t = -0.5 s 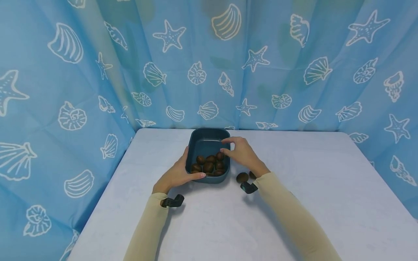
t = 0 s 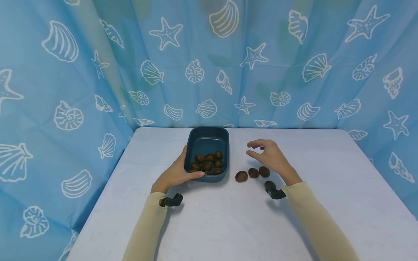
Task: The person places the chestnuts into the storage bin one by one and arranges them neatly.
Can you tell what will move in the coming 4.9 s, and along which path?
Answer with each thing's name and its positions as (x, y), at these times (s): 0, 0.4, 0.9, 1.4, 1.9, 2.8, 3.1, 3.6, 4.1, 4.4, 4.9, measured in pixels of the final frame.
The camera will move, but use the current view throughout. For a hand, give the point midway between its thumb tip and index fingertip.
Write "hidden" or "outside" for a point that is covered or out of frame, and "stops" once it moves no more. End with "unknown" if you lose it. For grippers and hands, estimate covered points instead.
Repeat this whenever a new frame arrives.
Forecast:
brown chestnut: (264, 172) (264, 172) (264, 172) (264, 171) (265, 168) (256, 151) (250, 146) (241, 137) (233, 137) (228, 139) (222, 143)
right hand: (248, 148) (261, 158) (265, 165) (263, 169) (265, 166) (257, 151) (252, 145) (244, 138) (235, 137) (230, 139) (223, 143)

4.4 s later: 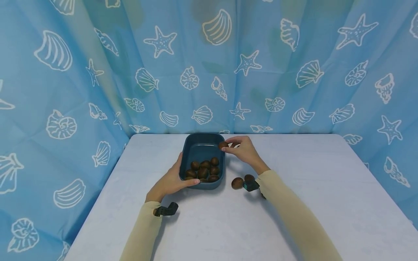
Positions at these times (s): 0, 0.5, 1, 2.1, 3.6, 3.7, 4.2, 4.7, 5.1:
brown chestnut: (223, 146) (218, 150) (215, 153) (215, 148) stops
right hand: (225, 145) (219, 149) (217, 151) (225, 145) (268, 170) (269, 171) (270, 181) (267, 190) (266, 192)

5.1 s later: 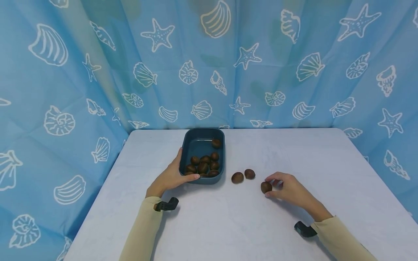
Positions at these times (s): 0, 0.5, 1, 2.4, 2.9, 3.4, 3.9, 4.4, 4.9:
brown chestnut: (266, 187) (266, 180) (256, 160) (224, 143) (219, 144) (217, 146) (216, 149) (215, 150) (209, 150)
right hand: (266, 186) (265, 180) (257, 160) (226, 143) (221, 144) (219, 147) (217, 148) (216, 149) (223, 142)

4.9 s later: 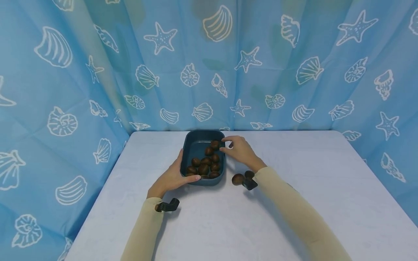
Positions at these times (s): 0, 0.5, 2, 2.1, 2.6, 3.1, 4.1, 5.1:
brown chestnut: (250, 175) (250, 175) (250, 175) (250, 175) (249, 174) (248, 166) (239, 145) (221, 145)
right hand: (224, 144) (241, 152) (250, 173) (249, 174) (249, 175) (248, 165) (241, 145) (224, 145)

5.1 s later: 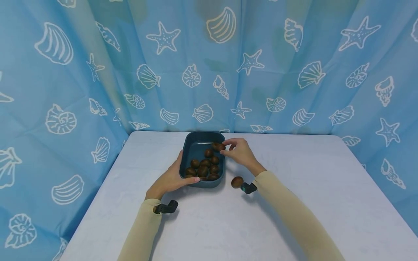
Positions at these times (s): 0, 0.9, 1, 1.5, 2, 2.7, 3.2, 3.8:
right hand: (224, 147) (219, 151) (219, 151) (220, 148) (234, 150) (245, 171) (241, 178) (240, 174)

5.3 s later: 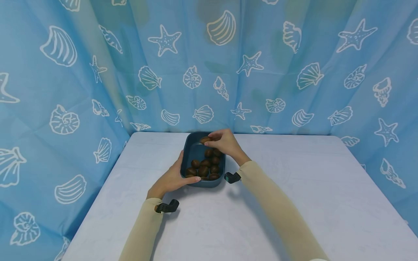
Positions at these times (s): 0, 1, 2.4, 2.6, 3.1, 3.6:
brown chestnut: (206, 140) (199, 143) (198, 156) stops
right hand: (210, 140) (203, 143) (204, 151) (206, 146) (225, 136) (246, 139)

